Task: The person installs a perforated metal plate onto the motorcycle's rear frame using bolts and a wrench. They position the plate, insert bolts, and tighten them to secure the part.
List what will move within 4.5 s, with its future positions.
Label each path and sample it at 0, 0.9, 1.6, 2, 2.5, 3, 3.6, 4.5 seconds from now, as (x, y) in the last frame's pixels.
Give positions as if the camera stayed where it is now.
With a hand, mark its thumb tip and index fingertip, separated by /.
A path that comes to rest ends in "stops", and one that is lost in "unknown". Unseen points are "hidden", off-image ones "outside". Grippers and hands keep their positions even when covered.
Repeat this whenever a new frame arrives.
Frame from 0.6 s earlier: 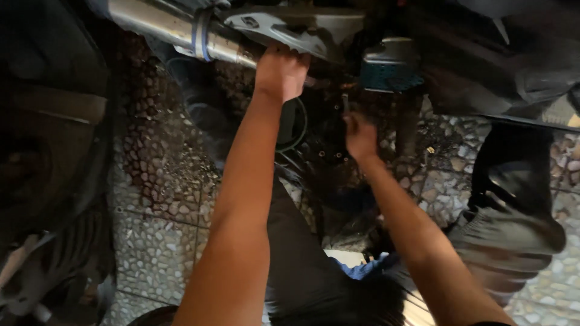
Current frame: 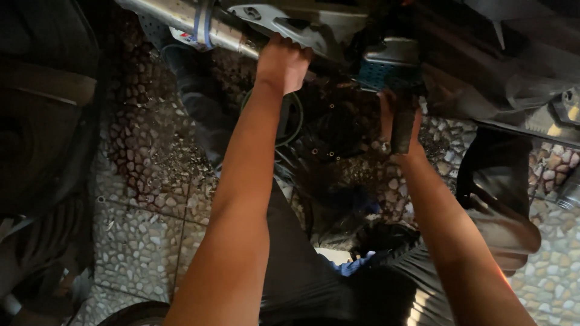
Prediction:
small metal wrench: (372, 91) (368, 87) (354, 96) (360, 86) (366, 83) (338, 88) (361, 94) (383, 94)
right hand: (380, 96)/(386, 94) (373, 96)/(377, 101) (365, 106)/(366, 102) (370, 94)/(373, 90) (374, 91)/(384, 85) (332, 93)/(320, 103) (369, 102)/(369, 101) (379, 105)/(384, 104)

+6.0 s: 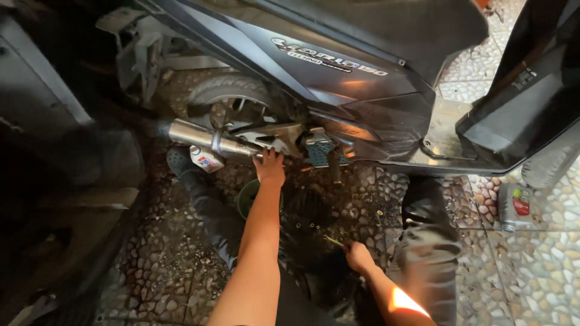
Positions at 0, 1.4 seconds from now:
small metal wrench: (337, 244) (364, 175)
left hand: (280, 168)/(280, 153) (294, 188)/(291, 168)
right hand: (344, 246)/(345, 246) (377, 182)/(375, 176)

